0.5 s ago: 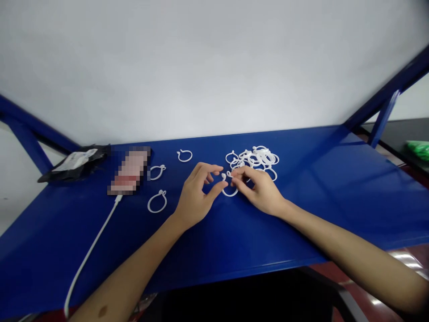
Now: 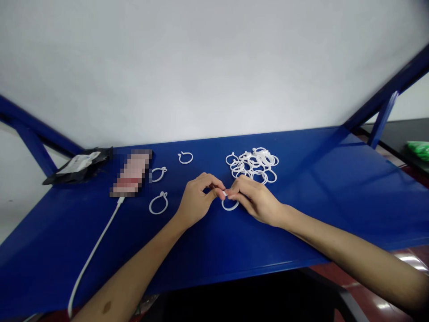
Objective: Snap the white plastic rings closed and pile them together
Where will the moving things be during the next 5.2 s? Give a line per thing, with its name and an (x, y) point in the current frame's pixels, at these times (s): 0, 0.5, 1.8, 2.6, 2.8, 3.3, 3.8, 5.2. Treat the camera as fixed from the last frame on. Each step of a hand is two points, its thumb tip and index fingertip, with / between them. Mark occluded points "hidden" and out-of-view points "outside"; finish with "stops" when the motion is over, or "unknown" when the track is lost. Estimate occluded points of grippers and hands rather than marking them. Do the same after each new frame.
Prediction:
white plastic snap ring: (186, 157) (185, 158) (231, 182) (231, 192) hidden hidden hidden hidden
white plastic snap ring: (158, 174) (158, 174) (158, 174) (158, 174) (158, 174) (171, 175) (183, 175) (232, 195)
left hand: (226, 185)/(223, 193) (191, 168)/(193, 156) (224, 183)/(223, 172) (226, 182)/(221, 184) (195, 167)/(190, 160) (176, 170)/(173, 164) (188, 174)/(190, 167) (225, 189)/(219, 185)
right hand: (232, 196)/(227, 199) (250, 159)/(246, 160) (237, 177)/(231, 173) (233, 187)/(229, 188) (245, 165)/(240, 165) (248, 155)/(243, 150) (246, 161)/(240, 157) (231, 187)/(230, 188)

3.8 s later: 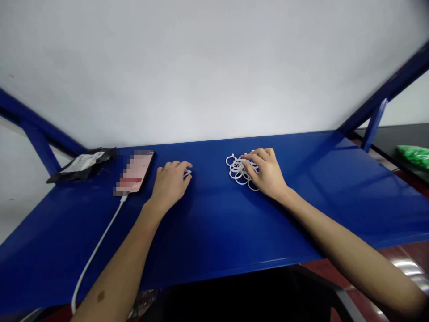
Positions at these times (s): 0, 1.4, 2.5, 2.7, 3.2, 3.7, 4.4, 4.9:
white plastic snap ring: (184, 174) (231, 192) hidden hidden hidden hidden hidden hidden
white plastic snap ring: (159, 203) (159, 203) (159, 203) (159, 203) (171, 200) (230, 184) (236, 181) hidden
left hand: (188, 174)/(191, 168) (225, 188)/(219, 185) (170, 181)/(180, 173) (165, 191)/(173, 184) (179, 194)/(178, 193) (228, 180)/(220, 178) (227, 180)/(222, 174) (211, 178)/(205, 168)
right hand: (245, 162)/(240, 158) (231, 186)/(229, 187) (251, 160)/(248, 161) (252, 158)/(249, 160) (245, 166)/(242, 168) (234, 180)/(231, 178) (238, 174)/(233, 175) (255, 155)/(250, 149)

